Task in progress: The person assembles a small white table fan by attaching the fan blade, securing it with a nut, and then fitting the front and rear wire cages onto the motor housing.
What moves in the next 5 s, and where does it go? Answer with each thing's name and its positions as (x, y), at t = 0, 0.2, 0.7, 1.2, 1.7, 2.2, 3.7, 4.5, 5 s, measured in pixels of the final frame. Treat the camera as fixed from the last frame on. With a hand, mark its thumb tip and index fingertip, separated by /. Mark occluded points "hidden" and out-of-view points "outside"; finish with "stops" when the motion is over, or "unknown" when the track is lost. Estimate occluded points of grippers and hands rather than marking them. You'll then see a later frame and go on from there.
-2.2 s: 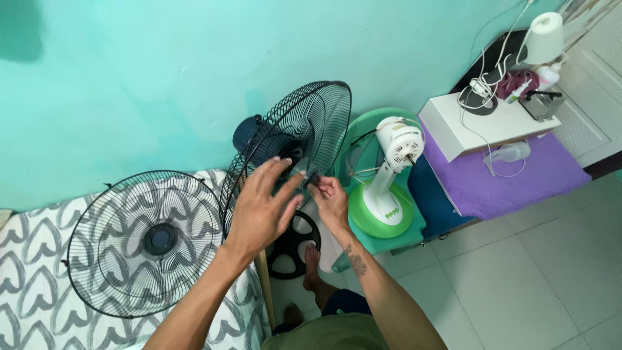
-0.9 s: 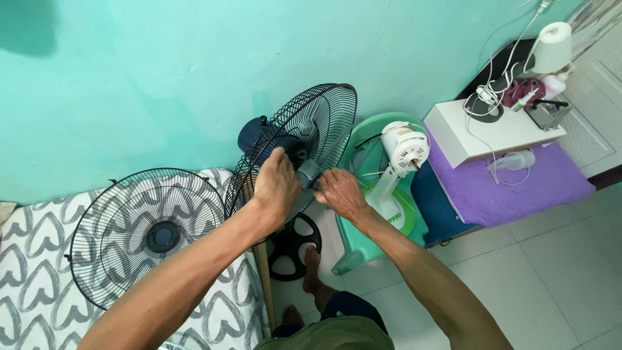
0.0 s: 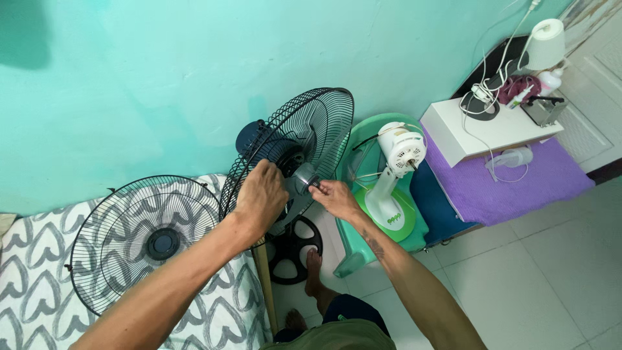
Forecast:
black pedestal fan: (284, 157) (286, 158) (284, 158) (281, 156) (284, 154) (287, 163) (277, 173) (275, 167) (275, 167)
translucent grey fan blade: (303, 176) (305, 176) (300, 179) (301, 178) (299, 178) (296, 190) (273, 191) stops
dark blade cap nut: (314, 184) (316, 185) (313, 186) (318, 185) (319, 187) (315, 199) (297, 198) (297, 198) hidden
black front wire cage: (161, 243) (161, 243) (161, 243) (161, 243) (161, 243) (161, 243) (116, 251) (200, 251) (282, 215)
left hand: (271, 200)/(267, 196) (273, 198)/(268, 195) (271, 199)/(268, 192) (283, 197)/(279, 190) (285, 207)/(286, 196) (264, 262)/(258, 252) (93, 251)/(85, 257) (89, 134)/(76, 179) (159, 121)/(158, 159)
right hand: (310, 190)/(319, 200) (310, 193)/(324, 196) (307, 192)/(324, 200) (315, 194)/(328, 191) (321, 193)/(327, 193) (305, 211)/(329, 205) (282, 109)/(274, 104) (321, 107)/(320, 80) (420, 152)/(388, 160)

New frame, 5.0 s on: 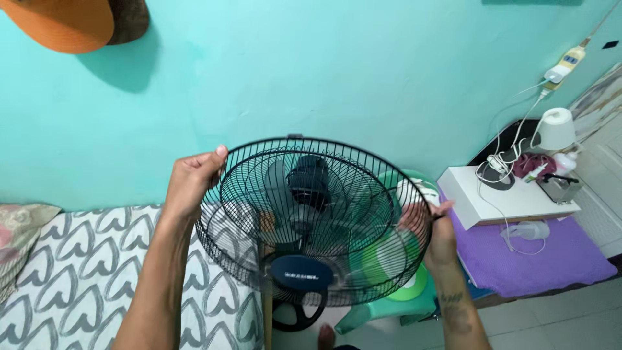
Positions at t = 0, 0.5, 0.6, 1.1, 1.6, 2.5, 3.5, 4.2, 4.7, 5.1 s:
black front wire cage: (306, 243) (304, 238) (306, 236) (304, 241) (301, 237) (300, 240) (302, 239) (302, 237) (299, 236) (298, 233)
left hand: (222, 148)/(214, 178) (208, 166)/(222, 177) (195, 181)/(211, 187) (205, 195)/(213, 194) (208, 192)/(215, 193) (214, 194)/(219, 199) (213, 197)/(222, 205) (211, 200)/(217, 203) (205, 203)/(208, 203) (196, 207)/(213, 203)
right hand: (438, 207)/(408, 210) (420, 214)/(406, 221) (421, 213)/(406, 223) (420, 220)/(405, 217) (410, 221)/(398, 209) (406, 227)/(394, 219) (403, 235)/(397, 231) (396, 238)/(400, 223) (393, 231)/(396, 217) (390, 231)/(394, 219)

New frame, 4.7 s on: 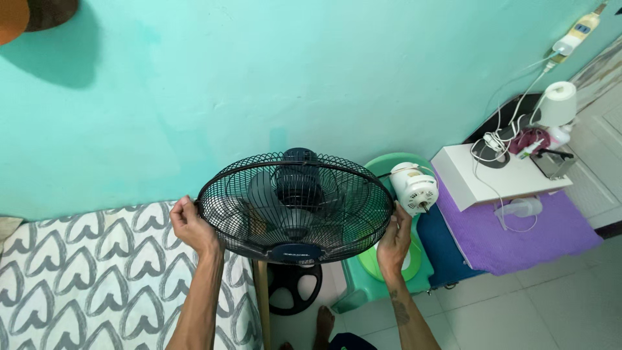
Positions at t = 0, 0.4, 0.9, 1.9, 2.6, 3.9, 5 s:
left hand: (185, 199)/(188, 198) (175, 205)/(194, 197) (204, 225)/(216, 221) (233, 242)/(245, 226) (236, 241)/(251, 225) (240, 238)/(247, 230) (232, 246)/(245, 243)
right hand: (395, 218)/(397, 202) (392, 219)/(395, 204) (384, 232)/(379, 226) (358, 237)/(342, 227) (357, 240)/(351, 238) (351, 168)/(348, 155) (348, 171)/(347, 160)

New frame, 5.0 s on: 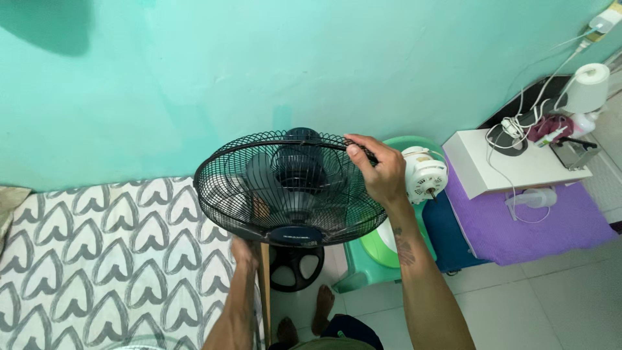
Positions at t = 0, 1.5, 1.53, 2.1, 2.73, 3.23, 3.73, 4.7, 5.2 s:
black pedestal fan: (297, 177) (293, 200) stops
black front wire cage: (295, 214) (285, 288) stops
left hand: (233, 225)/(246, 224) outside outside outside outside outside unknown
right hand: (351, 145)/(351, 135) outside outside outside outside outside/(102, 349) outside/(420, 314) outside outside

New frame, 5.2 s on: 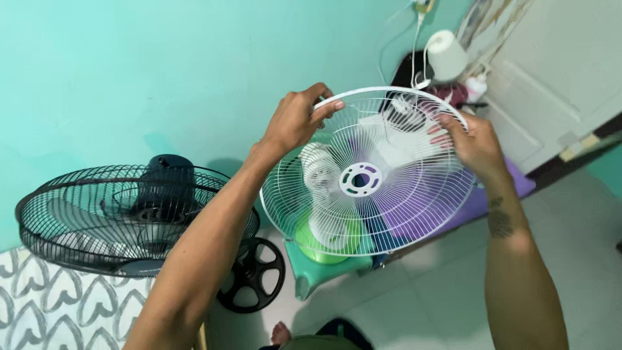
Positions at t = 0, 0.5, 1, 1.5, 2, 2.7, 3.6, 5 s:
white rear wire cage: (361, 180) (340, 169) (337, 148) (338, 142) (333, 135) (328, 145) (319, 238) (319, 238)
left hand: (343, 104)/(330, 106) (328, 118)/(317, 120) (315, 116)/(304, 120) (316, 114)/(306, 118) (287, 129)/(285, 121) (319, 182)/(318, 170) outside outside
right hand: (440, 117)/(431, 118) (394, 138)/(389, 141) (374, 131)/(371, 131) (374, 131)/(370, 131) (376, 134)/(372, 129) (378, 132)/(377, 131) (196, 255)/(182, 239) outside

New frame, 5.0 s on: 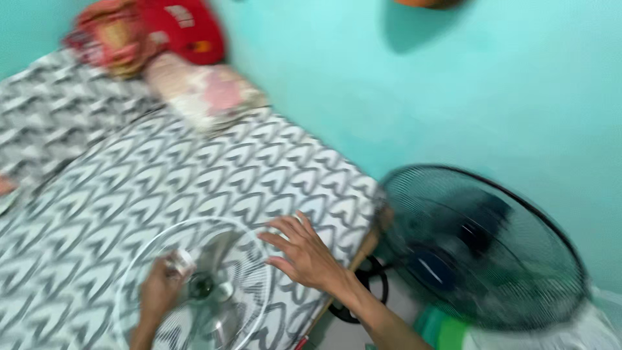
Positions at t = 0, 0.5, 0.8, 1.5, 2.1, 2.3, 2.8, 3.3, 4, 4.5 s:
white plastic lock nut: (180, 262) (614, 217) outside outside (619, 340) outside (614, 331) (583, 327) (583, 329) (618, 332)
left hand: (191, 271)/(173, 258) (542, 219)/(601, 184) outside outside outside outside outside outside outside outside
right hand: (267, 263)/(258, 235) (573, 259)/outside outside outside (573, 326)/(600, 342) (577, 320)/(605, 335) (573, 318)/(597, 336) (581, 336)/(547, 326) (580, 341)/(551, 331) (585, 322)/(602, 340)

